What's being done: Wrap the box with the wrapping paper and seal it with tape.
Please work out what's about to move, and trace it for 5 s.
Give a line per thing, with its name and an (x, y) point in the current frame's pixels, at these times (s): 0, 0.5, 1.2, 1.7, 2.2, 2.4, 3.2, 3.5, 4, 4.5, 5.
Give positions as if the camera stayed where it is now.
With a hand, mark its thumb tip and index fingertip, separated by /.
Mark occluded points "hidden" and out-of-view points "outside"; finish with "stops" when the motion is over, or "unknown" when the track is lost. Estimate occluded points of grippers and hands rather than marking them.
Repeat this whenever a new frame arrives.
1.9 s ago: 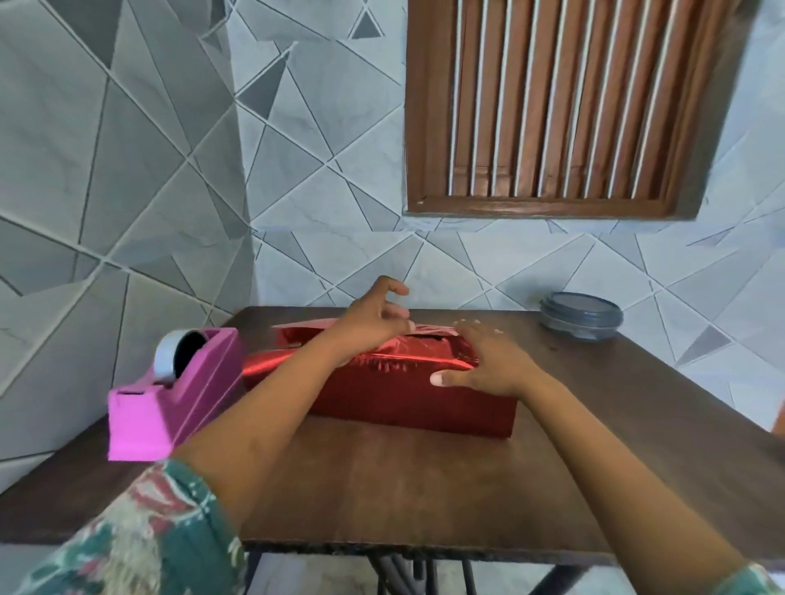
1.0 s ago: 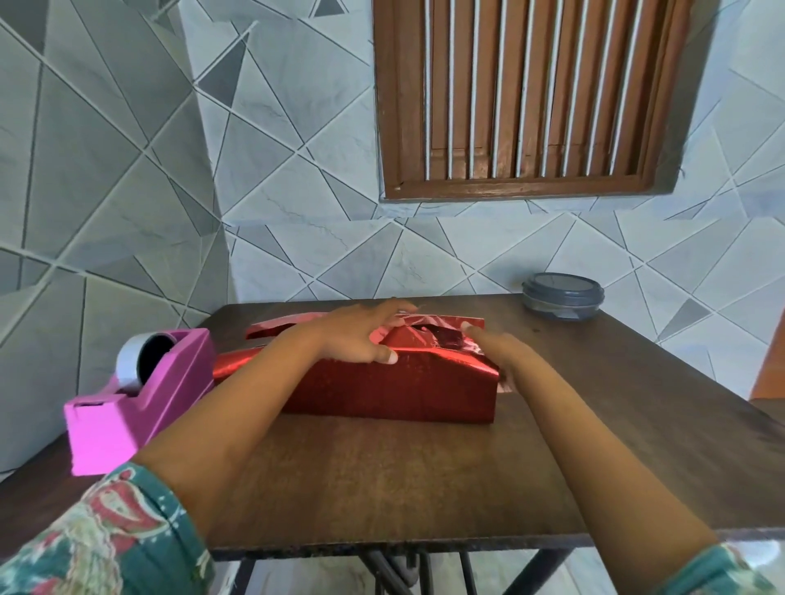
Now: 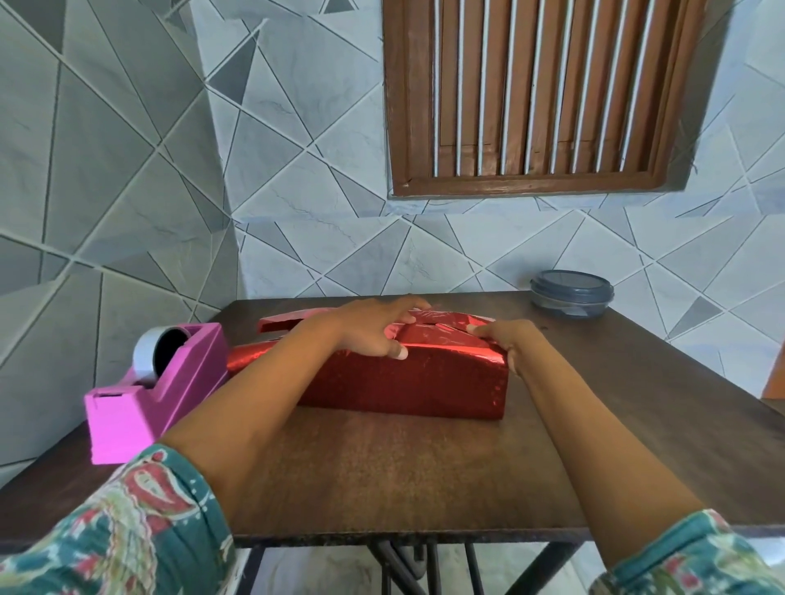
left hand: (405, 353)/(428, 301) (406, 352)/(426, 303) (406, 353)/(432, 302) (407, 355)/(428, 296) (414, 308)/(418, 281) (388, 276)/(392, 280) (414, 316)/(424, 306) (418, 310)/(427, 294) (415, 317)/(425, 302) (402, 319)/(384, 294) (427, 328)/(429, 310)
right hand: (459, 335)/(475, 337) (458, 324)/(479, 332) (491, 300)/(512, 277) (418, 361)/(441, 287) (419, 357)/(430, 310) (422, 358)/(433, 311) (419, 364)/(435, 319) (420, 364)/(437, 328) (419, 362)/(438, 327) (419, 363)/(434, 320) (418, 362)/(433, 320)

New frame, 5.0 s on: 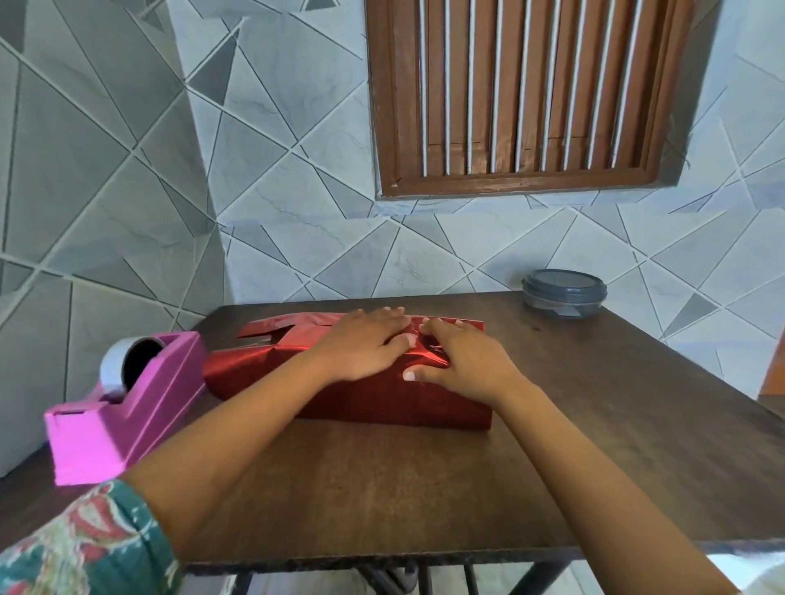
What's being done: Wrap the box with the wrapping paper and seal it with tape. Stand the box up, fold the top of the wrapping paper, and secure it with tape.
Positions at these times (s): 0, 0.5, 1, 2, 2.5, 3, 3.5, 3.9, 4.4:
box wrapped in shiny red paper: (368, 383) (365, 377) (355, 374) (367, 396) (375, 307) (367, 333) (360, 328) stops
left hand: (410, 334)/(412, 314) (395, 317)/(409, 304) (343, 293)/(353, 300) (338, 322)/(333, 331) (343, 292)/(345, 293) (336, 339)/(337, 318) (333, 275)/(335, 247) (285, 246)/(302, 228) (304, 210)/(325, 198)
right hand: (400, 370)/(417, 325) (400, 370)/(417, 324) (428, 354)/(426, 308) (417, 323)/(438, 336) (389, 294)/(411, 247) (391, 347)/(402, 293) (361, 279)/(380, 248) (371, 274)/(394, 234) (404, 227)/(409, 219)

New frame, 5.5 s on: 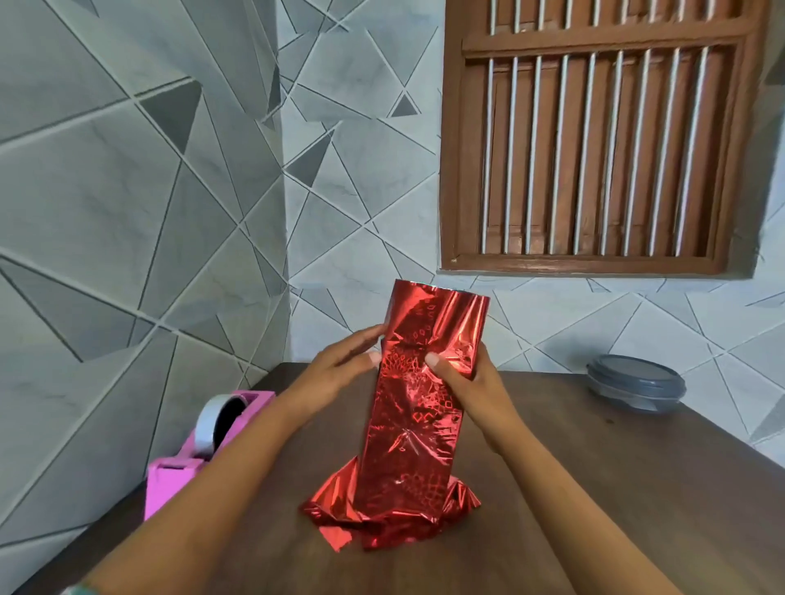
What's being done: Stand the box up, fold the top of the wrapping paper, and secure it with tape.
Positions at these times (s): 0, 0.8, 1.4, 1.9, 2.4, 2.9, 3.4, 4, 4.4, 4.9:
box wrapped in shiny red paper: (415, 415) (442, 425) (446, 425) (446, 429) (445, 437) (447, 436) (447, 438) stops
left hand: (386, 357)/(396, 326) (416, 365)/(423, 351) (417, 367)/(424, 371) (422, 417)/(432, 350) (418, 420)/(432, 350) (420, 421)/(431, 348) (414, 421)/(434, 348) (413, 426)/(447, 350) stops
right hand: (425, 359)/(442, 336) (438, 381)/(449, 341) (444, 283)/(454, 263) (520, 286)/(521, 276) (442, 393)/(440, 389) (448, 289)/(424, 314) (456, 337)/(471, 373) (457, 367)/(450, 374) (463, 377)/(456, 373) (461, 322)/(454, 347)

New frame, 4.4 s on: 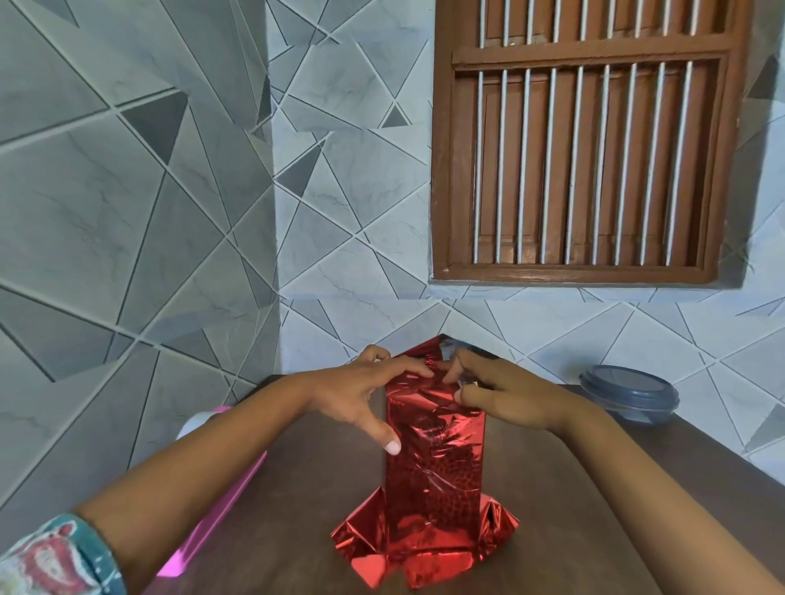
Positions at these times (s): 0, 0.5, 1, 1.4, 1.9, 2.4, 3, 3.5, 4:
piece of clear tape: hidden hidden hidden hidden hidden hidden hidden (108, 516) (405, 354)
left hand: (402, 445)/(436, 369) (403, 443)/(433, 368) (402, 440)/(435, 368) (288, 408)/(297, 391) (150, 454)/(136, 481) (170, 485)/(158, 496) (147, 506)/(148, 499) (111, 518)/(106, 529) (402, 355)/(416, 321)
right hand: (450, 393)/(443, 389) (448, 336)/(442, 362) (443, 381)/(430, 378) (441, 385)/(430, 379) (440, 392)/(427, 373) (442, 384)/(427, 370) (435, 383)/(427, 374) (450, 384)/(435, 381) (439, 389)/(433, 351)

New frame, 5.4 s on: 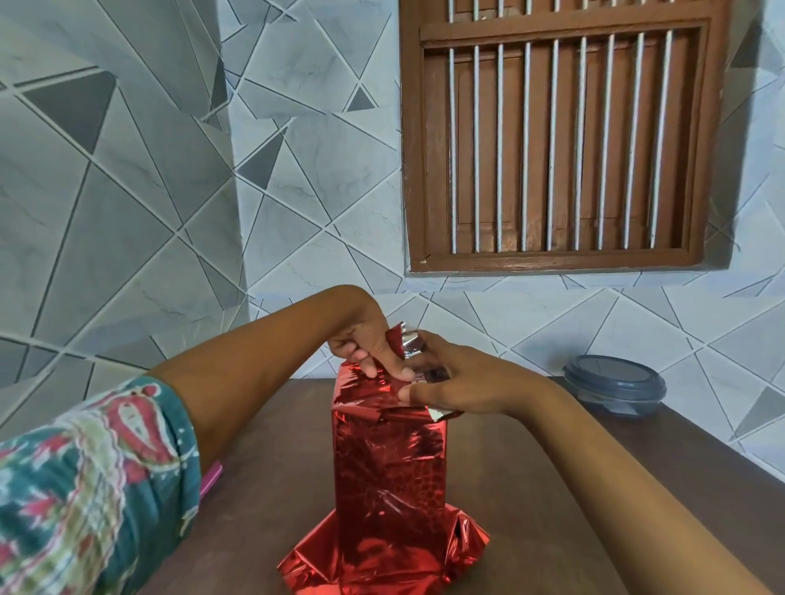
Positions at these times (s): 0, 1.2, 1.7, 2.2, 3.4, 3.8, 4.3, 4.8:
box wrapped in shiny red paper: (391, 478) (395, 483) (389, 476) (383, 473) (385, 475) (384, 474) (386, 463) (374, 438)
left hand: (412, 377)/(386, 377) (374, 357)/(419, 363) (334, 405)/(380, 366) (360, 449)/(389, 380) (370, 447)/(392, 372) (368, 442)/(396, 378) (419, 315)/(430, 297) (329, 286)/(349, 270)
right hand: (393, 392)/(397, 342) (400, 388)/(398, 335) (487, 330)/(465, 298) (373, 322)/(375, 322) (467, 373)/(430, 360) (431, 380)/(400, 363) (405, 395)/(405, 358) (399, 391)/(407, 343)

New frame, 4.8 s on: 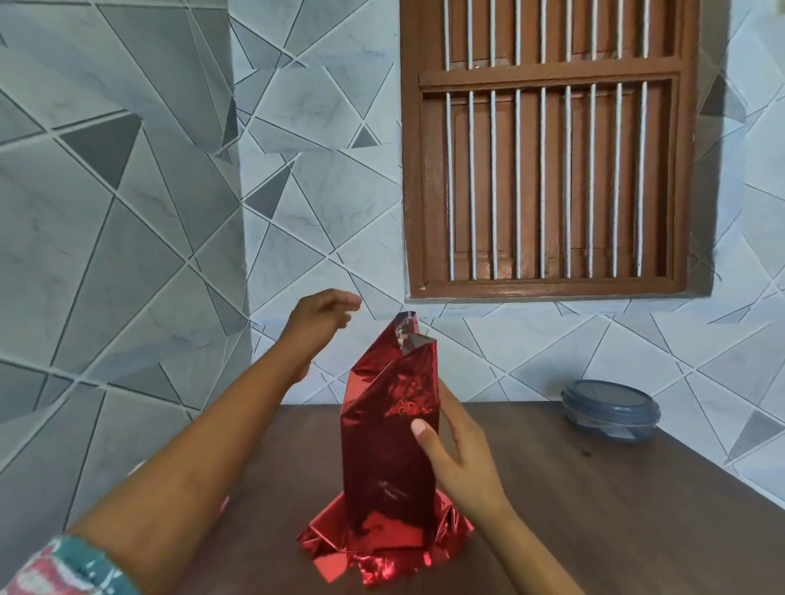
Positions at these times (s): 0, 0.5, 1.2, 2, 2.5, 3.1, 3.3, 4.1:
box wrapped in shiny red paper: (390, 464) (387, 459) (403, 489) (403, 499) (406, 509) (407, 517) (407, 510) (404, 499)
left hand: (342, 315)/(361, 300) (384, 425)/(379, 364) (395, 458)/(406, 394) (382, 436)/(395, 390) (430, 373)/(419, 374) (391, 480)/(422, 401) (383, 487)/(409, 417) (427, 371)/(425, 343)
right hand: (414, 417)/(418, 370) (403, 411)/(413, 366) (440, 420)/(422, 392) (410, 453)/(415, 439) (409, 449)/(423, 438) (408, 453)/(410, 433) (409, 452)/(407, 433) (405, 455)/(421, 432)

